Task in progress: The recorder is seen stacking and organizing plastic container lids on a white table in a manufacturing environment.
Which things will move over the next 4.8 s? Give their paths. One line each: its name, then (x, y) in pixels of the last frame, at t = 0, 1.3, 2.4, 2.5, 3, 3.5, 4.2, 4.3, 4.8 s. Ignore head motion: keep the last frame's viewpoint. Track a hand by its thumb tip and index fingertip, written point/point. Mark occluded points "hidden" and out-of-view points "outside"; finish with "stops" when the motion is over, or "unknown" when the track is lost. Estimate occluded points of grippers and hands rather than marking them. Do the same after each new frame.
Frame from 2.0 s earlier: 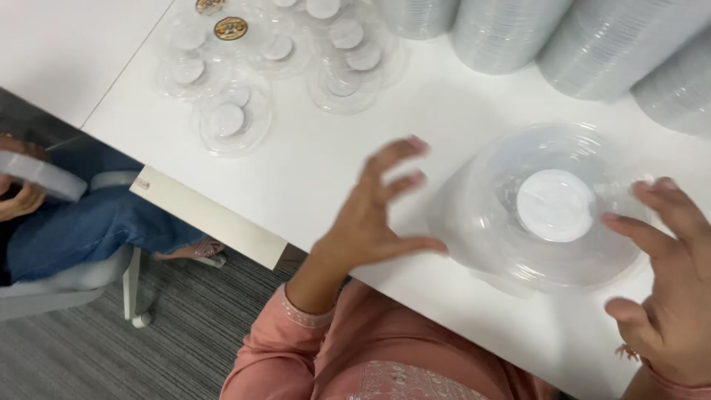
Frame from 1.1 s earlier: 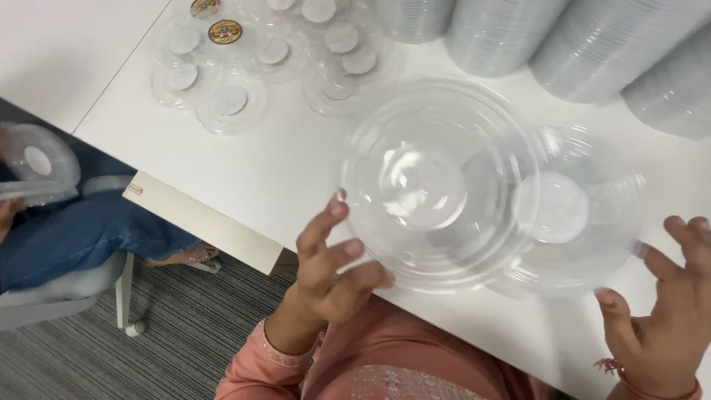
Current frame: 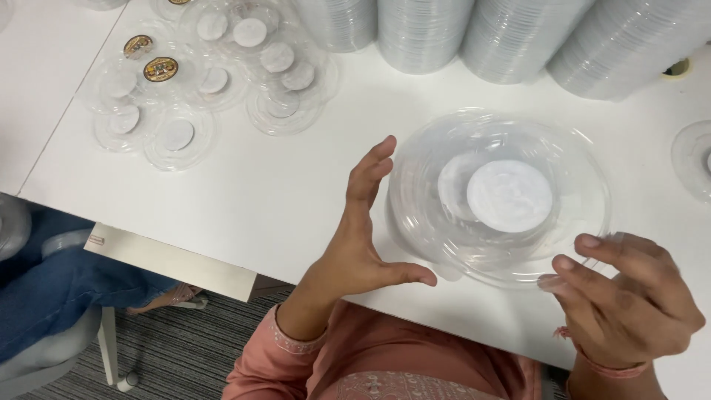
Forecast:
clear plastic lid with white round label: (507, 197) (482, 194) (482, 194) (482, 194) (482, 194) (482, 194) hidden hidden hidden
clear plastic lid with white round label: hidden hidden (176, 143) (176, 143) (183, 152) (242, 155) (523, 185) (496, 189) (475, 193)
left hand: (431, 288)/(383, 166) (446, 286)/(403, 169) (408, 185)/(424, 189) (404, 185)/(422, 183) (222, 185)/(202, 176) (277, 210)/(261, 205) (473, 317)/(447, 316) (456, 314)/(422, 299) (455, 305)/(414, 219)
right hand: (539, 287)/(567, 271) (454, 287)/(462, 239) (478, 244)/(471, 194) (481, 244)/(472, 193) (484, 245)/(478, 190) (481, 246)/(476, 195) (614, 205)/(641, 143) (576, 177)/(591, 117) (525, 175)/(530, 121)

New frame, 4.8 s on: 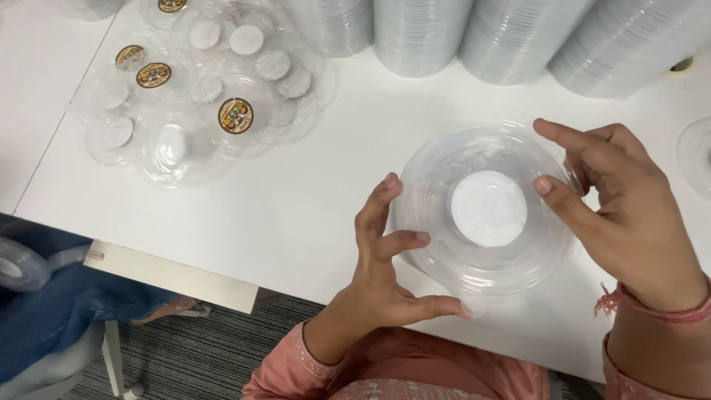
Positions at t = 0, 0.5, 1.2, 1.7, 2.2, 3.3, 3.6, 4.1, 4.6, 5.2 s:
clear plastic lid with white round label: (489, 208) (492, 203) (498, 197) (494, 189) (465, 206) hidden hidden hidden hidden hidden
clear plastic lid with white round label: hidden (240, 165) (240, 165) (240, 165) (240, 165) (401, 199) (499, 219) (500, 218) (497, 210) (497, 210)
left hand: (467, 317)/(424, 232) (469, 319)/(425, 238) (461, 304)/(427, 226) (450, 276)/(426, 212) (436, 281)/(410, 221) (384, 288)/(356, 252) (428, 290)/(430, 247) (411, 260)/(431, 228) (419, 303)/(442, 237) (448, 322)/(450, 256)
right hand: (536, 184)/(539, 128) (525, 184)/(535, 123) (535, 175)/(540, 114) (534, 174)/(528, 109) (448, 209)/(413, 144) (462, 243)/(478, 124) (557, 261)/(574, 229) (560, 299)/(568, 277) (535, 317)/(543, 310) (476, 321)/(481, 277)

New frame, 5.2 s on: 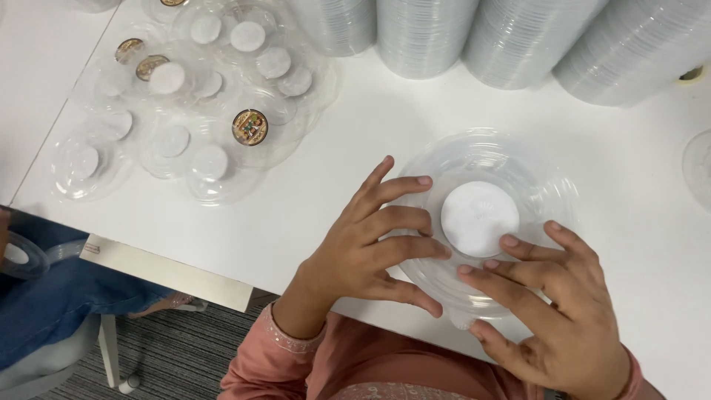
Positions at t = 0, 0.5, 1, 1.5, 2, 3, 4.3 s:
clear plastic lid with white round label: (212, 164) (212, 164) (247, 188) (423, 221) (625, 218) (529, 171) (498, 165)
left hand: (438, 321)/(440, 255) (461, 280)/(452, 232) (280, 216)/(273, 209) (387, 284)/(374, 294) (454, 275)/(440, 266) (417, 246)/(461, 217) (453, 293)/(461, 236)
right hand: (466, 320)/(471, 277) (509, 294)/(526, 242) (493, 285)/(510, 227) (508, 298)/(550, 239) (607, 252)/(625, 268) (504, 344)/(517, 313) (550, 295)/(517, 264)

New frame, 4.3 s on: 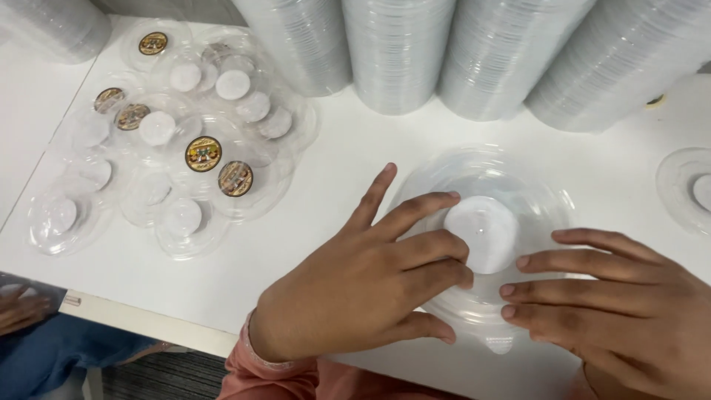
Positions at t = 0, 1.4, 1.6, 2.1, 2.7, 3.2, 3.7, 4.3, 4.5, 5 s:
clear plastic lid with white round label: (481, 234) (490, 246) (490, 246) (490, 246) (495, 228) (519, 222) (520, 200) (497, 211) (495, 209) (500, 205)
stack of clear plastic lids: (480, 239) (480, 239) (480, 239) (480, 239) (499, 234) (523, 230) (522, 209) (499, 215) (497, 212) (503, 210)
left hand: (450, 347)/(453, 287) (442, 348)/(477, 246) (448, 385)/(528, 271) (447, 339)/(489, 260) (421, 316)/(490, 262) (434, 328)/(492, 279) (445, 290)/(503, 243) (429, 300)/(478, 248) (434, 299)/(481, 244) (446, 301)/(488, 239)
right hand: (546, 341)/(511, 310) (535, 328)/(520, 260) (591, 351)/(555, 234) (602, 316)/(532, 230) (615, 207)/(547, 177) (609, 217)/(538, 189) (619, 205)/(531, 176) (502, 286)/(563, 192) (516, 295)/(576, 181) (518, 302)/(559, 173)

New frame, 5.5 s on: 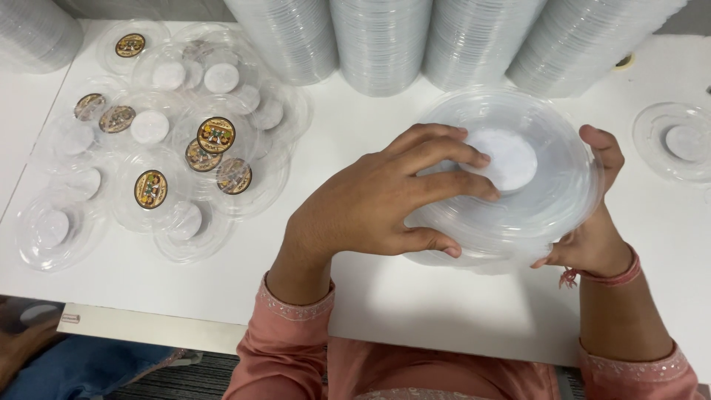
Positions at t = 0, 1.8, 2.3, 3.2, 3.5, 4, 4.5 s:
stack of clear plastic lids: (502, 172) outside outside hidden hidden hidden hidden
left hand: (456, 265)/(491, 198) (400, 177)/(347, 82) (399, 175)/(350, 79) (408, 181)/(384, 81) (419, 253)/(460, 206) (423, 243)/(444, 220) (429, 250)/(450, 215)
right hand: (536, 264)/(582, 126) outside outside unknown

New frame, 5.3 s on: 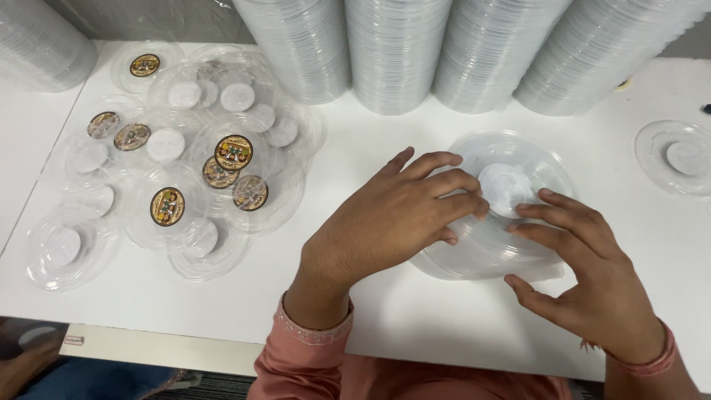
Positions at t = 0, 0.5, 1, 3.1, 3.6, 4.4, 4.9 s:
short stack of clear plastic lids: (502, 200) (503, 201) (530, 198) hidden hidden hidden hidden
left hand: (453, 246)/(478, 210) (461, 243)/(484, 204) (477, 248)/(499, 162) (451, 206)/(440, 158) (449, 207)/(434, 163) (448, 204)/(437, 165) (451, 208)/(442, 160)
right hand: (508, 282)/(513, 231) (502, 271)/(515, 224) (532, 271)/(557, 229) unknown

